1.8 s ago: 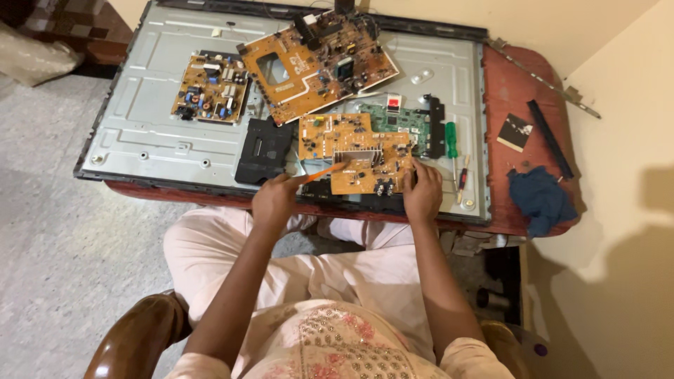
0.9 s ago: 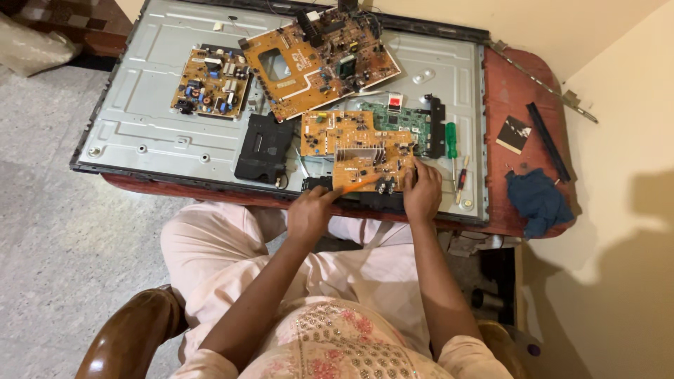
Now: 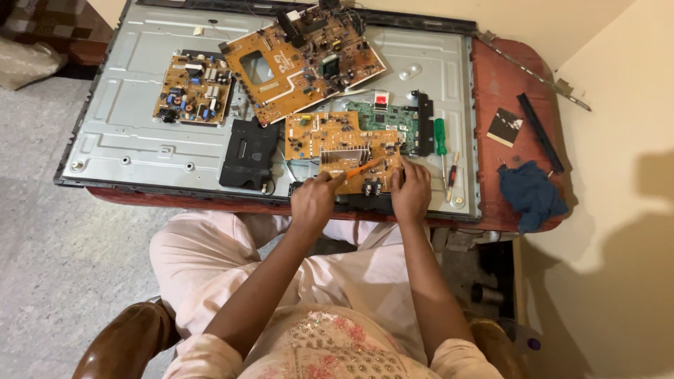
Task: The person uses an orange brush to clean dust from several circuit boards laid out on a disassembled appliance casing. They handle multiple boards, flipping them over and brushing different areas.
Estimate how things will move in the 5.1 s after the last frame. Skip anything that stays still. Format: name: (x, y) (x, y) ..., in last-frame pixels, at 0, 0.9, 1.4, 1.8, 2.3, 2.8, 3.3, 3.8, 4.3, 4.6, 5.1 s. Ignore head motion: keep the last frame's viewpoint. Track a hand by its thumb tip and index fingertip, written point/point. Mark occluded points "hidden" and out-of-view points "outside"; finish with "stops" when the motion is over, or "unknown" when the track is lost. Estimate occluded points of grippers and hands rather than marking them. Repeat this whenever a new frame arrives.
orange toothbrush: (353, 173) (361, 170) (312, 199) (336, 186) (312, 204) (290, 200) (289, 198) (312, 203) (299, 205) (325, 205) (318, 200)
left hand: (327, 187)/(343, 174) (346, 183)/(353, 173) (295, 216)/(303, 201) (313, 199)/(328, 186) (294, 219)/(303, 205) (271, 216)/(281, 199) (272, 215)/(282, 199) (296, 221)/(304, 205) (287, 220)/(296, 203) (308, 224)/(318, 204) (301, 223)/(312, 200)

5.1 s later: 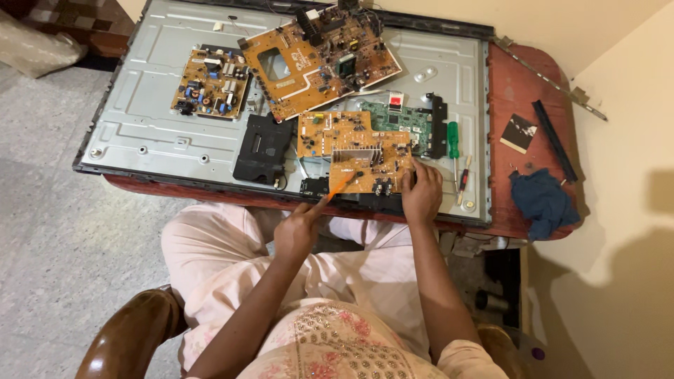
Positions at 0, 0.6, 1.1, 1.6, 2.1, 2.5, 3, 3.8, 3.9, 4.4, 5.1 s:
orange toothbrush: (331, 196) (317, 194) (312, 208) (341, 199) (317, 203) (362, 207) (413, 204) (425, 210) (435, 210) (398, 181) (405, 201)
left hand: (313, 218)/(326, 195) (304, 213)/(310, 195) (295, 228)/(304, 210) (325, 214)/(336, 197) (321, 215)/(317, 202) (362, 226)/(358, 212) (350, 218)/(363, 186) stops
right hand: (408, 170)/(414, 160) (408, 170)/(414, 160) (408, 171)/(415, 159) (408, 171)/(414, 160) (410, 190)/(419, 175) (366, 232)/(367, 203) (417, 222)/(421, 204) (423, 222)/(429, 207) (434, 222)/(439, 206) (403, 194)/(404, 180) (409, 217)/(410, 200)

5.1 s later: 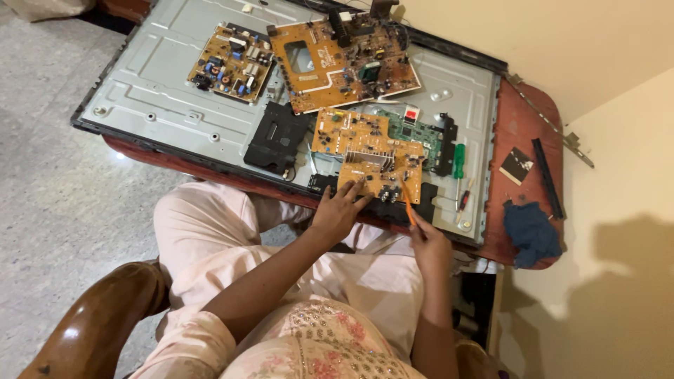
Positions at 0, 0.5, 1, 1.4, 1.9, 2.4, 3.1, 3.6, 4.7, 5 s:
orange toothbrush: (410, 211) (417, 216) (414, 194) (417, 222) (429, 217) (430, 217) (422, 215) (414, 195) (329, 189) (341, 198)
left hand: (351, 215)/(369, 193) (353, 215)/(370, 191) (353, 218)/(369, 190) (354, 216)/(372, 190) (353, 218)/(369, 190) (351, 218)/(370, 191) (347, 230)/(365, 193) (341, 230)/(361, 198) (317, 207)/(318, 203) (326, 204)/(323, 205)
right hand: (411, 226)/(414, 210) (419, 233)/(421, 216) (415, 211)/(420, 197) (419, 234)/(422, 220) (432, 230)/(437, 220) (431, 230)/(437, 220) (421, 230)/(428, 218) (416, 212)/(423, 196) (414, 184)/(418, 174) (409, 184)/(416, 172)

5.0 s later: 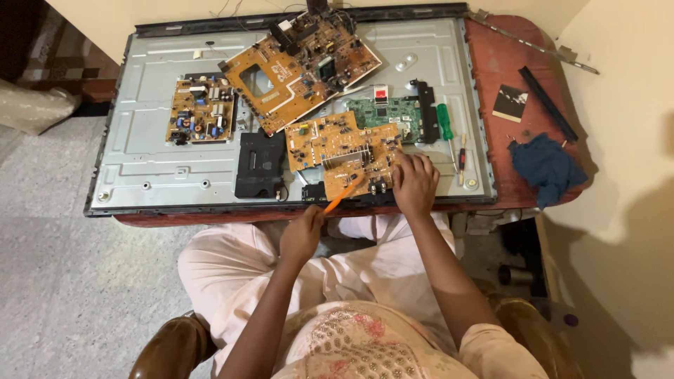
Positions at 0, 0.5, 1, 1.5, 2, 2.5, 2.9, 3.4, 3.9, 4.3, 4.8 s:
orange toothbrush: (334, 204) (320, 203) (332, 200) (320, 204) (303, 214) (327, 185) (308, 197) (302, 204) (342, 207) (324, 212) (275, 194)
left hand: (321, 215)/(320, 216) (307, 213)/(306, 209) (317, 214)/(321, 203) (307, 217)/(307, 210) (292, 230)/(292, 219) (313, 196)/(319, 187) (296, 209)/(299, 202) (289, 219)/(292, 211) (328, 224)/(331, 212) (313, 229)/(313, 219) (267, 216)/(264, 207)

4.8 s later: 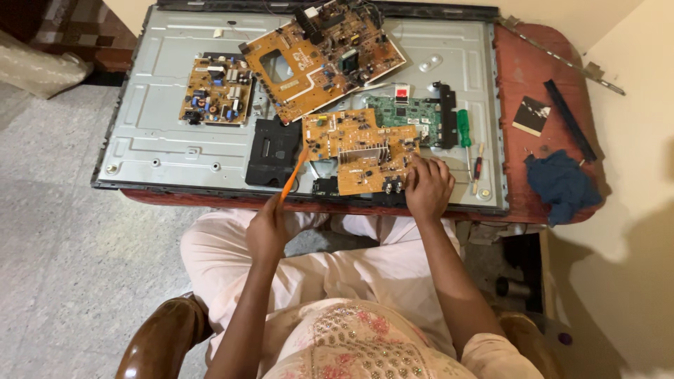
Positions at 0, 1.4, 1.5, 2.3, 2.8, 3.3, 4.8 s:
orange toothbrush: (290, 183) (315, 170) (316, 161) (313, 161) (309, 164) (320, 160) (333, 131)
left hand: (280, 204)/(278, 195) (304, 187)/(305, 183) (308, 177)/(308, 176) (305, 173)/(301, 172) (305, 178)/(300, 176) (320, 172)/(311, 168) (325, 132)/(322, 133)

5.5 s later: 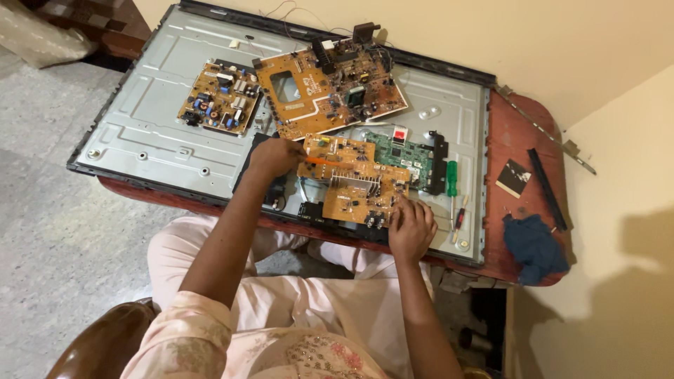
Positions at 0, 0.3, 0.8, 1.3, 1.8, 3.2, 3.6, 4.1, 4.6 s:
orange toothbrush: (317, 161) (339, 166) (309, 164) (356, 167) (373, 166) (308, 177) (298, 180) (307, 167) (287, 166)
left hand: (305, 159)/(303, 155) (327, 160)/(327, 157) (295, 160)/(293, 157) (345, 163)/(341, 159) (359, 163)/(356, 161) (296, 191)/(300, 178) (294, 191)/(294, 181) (302, 182)/(301, 169) (282, 179)/(280, 165)

